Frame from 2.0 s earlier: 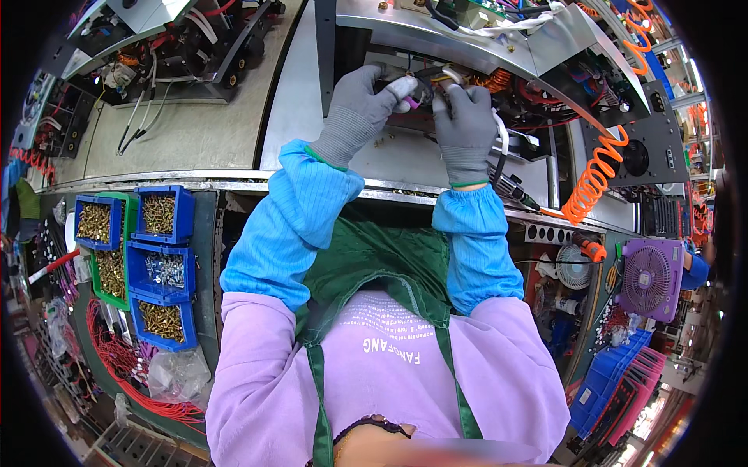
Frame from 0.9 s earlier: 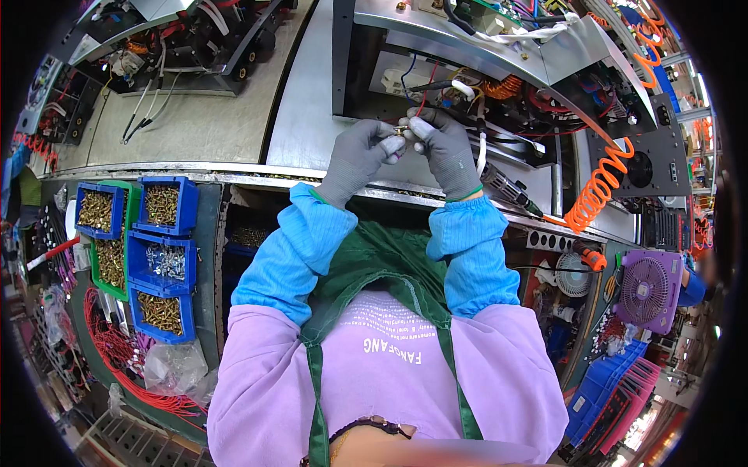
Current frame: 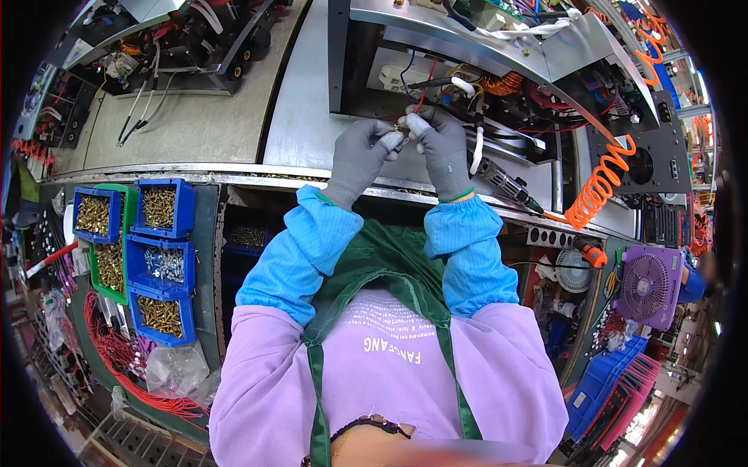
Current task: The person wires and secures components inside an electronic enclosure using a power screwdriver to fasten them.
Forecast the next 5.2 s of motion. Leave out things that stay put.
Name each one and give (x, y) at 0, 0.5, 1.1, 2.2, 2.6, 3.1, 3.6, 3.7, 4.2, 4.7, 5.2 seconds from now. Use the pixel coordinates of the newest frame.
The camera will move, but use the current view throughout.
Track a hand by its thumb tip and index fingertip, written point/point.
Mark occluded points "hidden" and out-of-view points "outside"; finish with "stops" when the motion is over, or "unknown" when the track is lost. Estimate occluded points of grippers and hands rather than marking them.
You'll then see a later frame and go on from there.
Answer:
short red lead wire: (425, 89) (402, 89) (397, 88) (407, 91) (403, 91) (396, 85) (399, 83) (398, 83) (392, 80) (422, 88) (408, 79)
red wire with pink-sleeved ring terminal: (394, 152) (376, 148) (372, 142) (382, 149) (376, 150) (378, 146) (384, 144) (382, 143) (379, 141) (408, 134) (397, 120)
left hand: (398, 136)/(395, 135) (373, 127)/(376, 127) (368, 123)/(372, 124) (382, 127)/(383, 129) (378, 127)/(379, 127) (375, 121)/(377, 121) (380, 120)/(381, 119) (379, 118)/(380, 116) (376, 117)/(378, 114) (411, 117)/(405, 111) (393, 98)/(397, 98)
right hand: (414, 117)/(407, 110) (392, 125)/(388, 110) (393, 124)/(392, 111) (406, 113)/(416, 109) (388, 127)/(390, 112) (409, 131)/(403, 118) (416, 131)/(406, 123) (413, 135)/(403, 128) (412, 144)/(416, 128) (420, 133)/(416, 114) (418, 125)/(423, 115)

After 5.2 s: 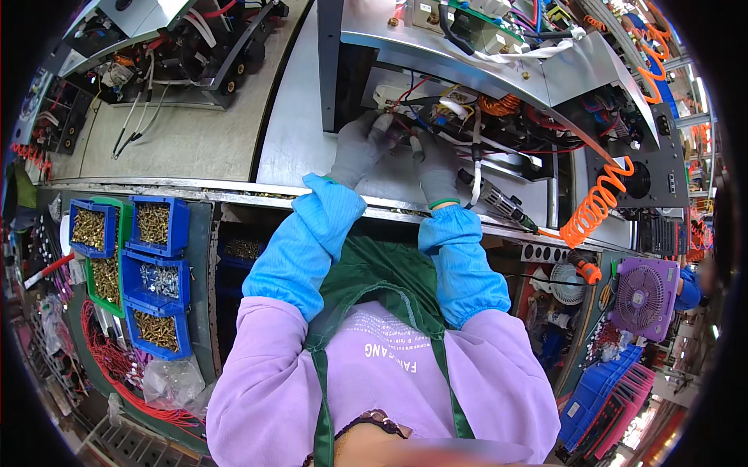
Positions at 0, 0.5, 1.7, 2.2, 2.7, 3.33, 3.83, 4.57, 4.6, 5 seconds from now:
silver pneumatic screwdriver: (500, 201) (500, 201) (500, 201) (493, 194) (456, 275) (400, 235) (388, 232) (374, 235) stops
red wire with pink-sleeved ring terminal: (392, 138) hidden hidden (399, 131) stops
right hand: (413, 142)/(418, 132) (393, 124)/(394, 109) (399, 121)/(406, 115) (487, 206)/(499, 183) (478, 280)/(449, 251) (396, 245)/(420, 193) (378, 245)/(412, 194) (384, 225)/(395, 187) stops

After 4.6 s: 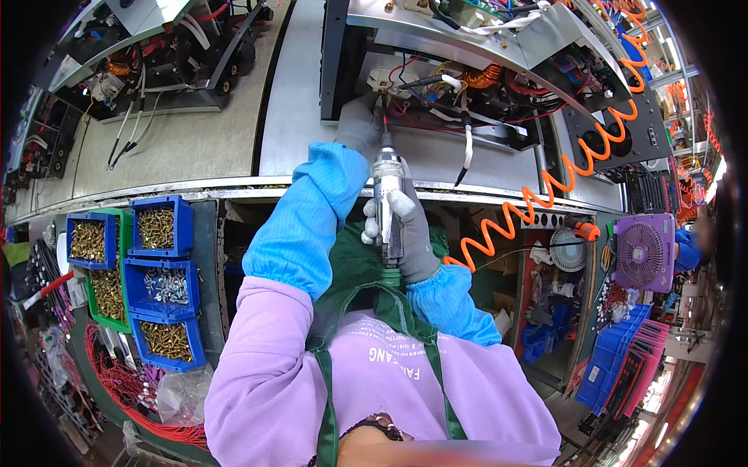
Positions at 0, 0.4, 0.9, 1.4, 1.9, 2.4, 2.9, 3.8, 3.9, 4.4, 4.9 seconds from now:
silver pneumatic screwdriver: (389, 201) (391, 199) (394, 200) (396, 204) (413, 217) (421, 232) (436, 236) (455, 230) (458, 234) (452, 242) (447, 240)
brass screw: hidden hidden hidden hidden hidden (374, 129) (378, 135) (412, 117) (418, 121) hidden hidden
left hand: (386, 100)/(381, 97) (383, 102)/(381, 98) (382, 100)/(380, 97) (378, 101)/(376, 94) (371, 140)/(366, 130) (368, 126)/(374, 124) (372, 124)/(377, 126) (389, 106)/(383, 100) (390, 104)/(382, 102) (420, 80)/(421, 86) (423, 80)/(418, 97)
right hand: (394, 196)/(397, 164) (393, 196)/(396, 164) (398, 193)/(386, 175) (397, 194)/(384, 179) (407, 233)/(411, 185) (414, 249)/(419, 203) (443, 249)/(415, 206) (455, 251)/(440, 201) (457, 251)/(444, 202) (447, 255)/(436, 210) (440, 259)/(432, 213)

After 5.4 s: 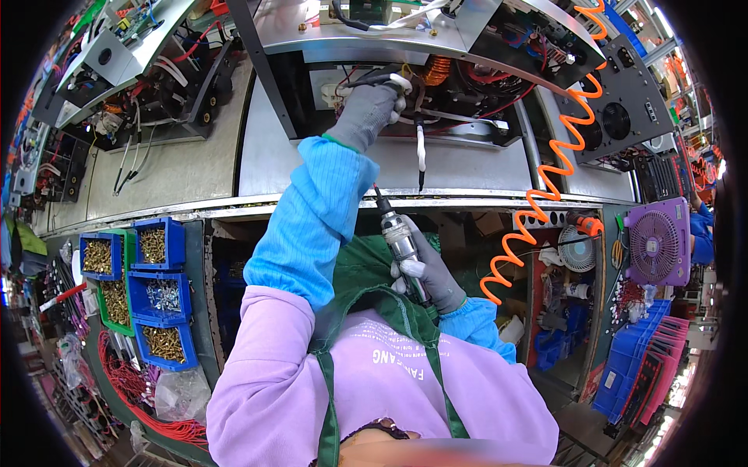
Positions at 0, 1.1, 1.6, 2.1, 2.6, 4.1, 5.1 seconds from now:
silver pneumatic screwdriver: (401, 245) (393, 249) (396, 248) (410, 236) (400, 220) (386, 206) (386, 201)
black cable with white sleeve: (380, 78) (387, 81) (363, 83) (361, 82) (360, 82) (361, 82) (367, 80)
brass screw: hidden hidden (352, 162) (372, 135) (362, 122) (355, 110) hidden
left hand: (402, 78)/(410, 89) (401, 106)/(403, 98) (338, 100)/(341, 98) (342, 106)/(337, 102) (349, 111)/(343, 108) (346, 113)/(343, 104) (346, 124)/(360, 100)
right hand: (406, 267)/(404, 220) (396, 272)/(397, 224) (399, 268)/(399, 224) (416, 254)/(411, 209) (401, 236)/(403, 192) (388, 211)/(395, 174) (390, 197)/(392, 174)

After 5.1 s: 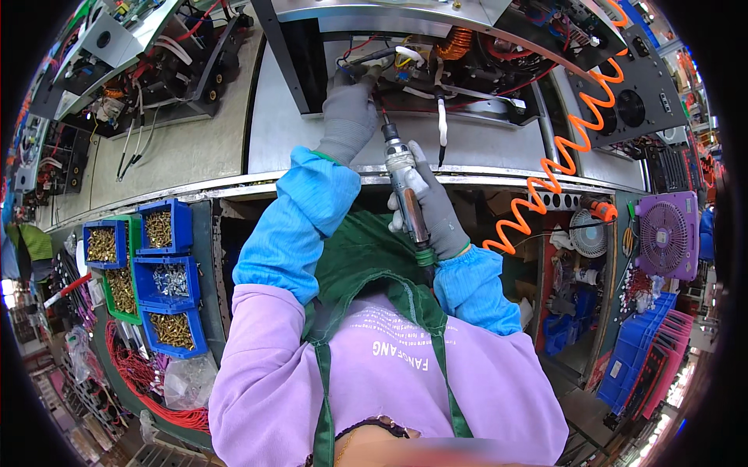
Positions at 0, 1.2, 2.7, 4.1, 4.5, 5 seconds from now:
silver pneumatic screwdriver: (403, 177) (382, 181) (376, 178) (385, 182) (394, 195) (402, 216)
left hand: (361, 98)/(375, 74) (365, 111)/(383, 79) (372, 88)/(338, 76) (329, 111)/(322, 102) (363, 134)/(361, 126) (343, 119)/(350, 115)
right hand: (408, 172)/(409, 149) (374, 193)/(394, 150) (369, 186)/(390, 148) (373, 192)/(396, 151) (398, 213)/(400, 166) (403, 244)/(408, 185)

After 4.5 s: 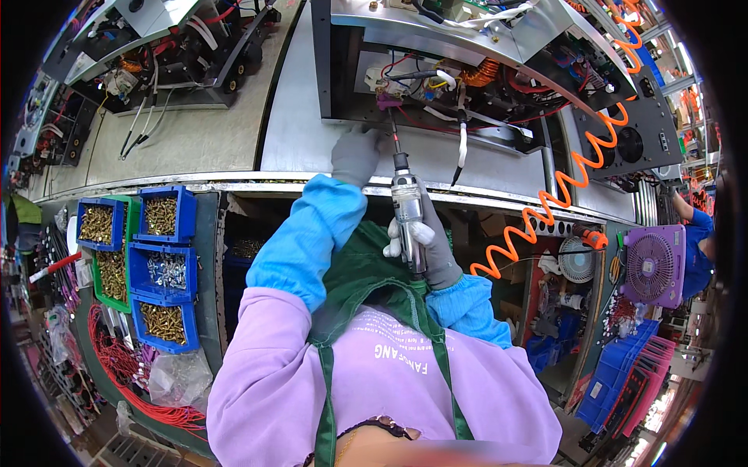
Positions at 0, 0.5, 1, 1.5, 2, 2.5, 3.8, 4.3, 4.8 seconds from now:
silver pneumatic screwdriver: (408, 208) (413, 229) (413, 233) (420, 225) (424, 225) (427, 229) stops
thin blue wire: (392, 62) (392, 62) (392, 62) (392, 62) hidden hidden (370, 76) (361, 81) (363, 77)
brass screw: hidden (375, 131) (372, 132) (384, 115) (393, 119) (398, 122) stops
left hand: (377, 145)/(376, 137) (362, 128)/(369, 126) (362, 125)/(371, 122) (360, 102)/(364, 98) (378, 69)/(383, 72) (376, 48)/(371, 46) (363, 89)/(369, 86) (341, 101)/(332, 98) (343, 102)/(346, 91)
right hand: (413, 226)/(414, 181) (413, 255)/(420, 199) (412, 259)/(417, 200) (425, 251)/(421, 196) (430, 248)/(427, 197) (433, 252)/(430, 202) (434, 258)/(430, 203) stops

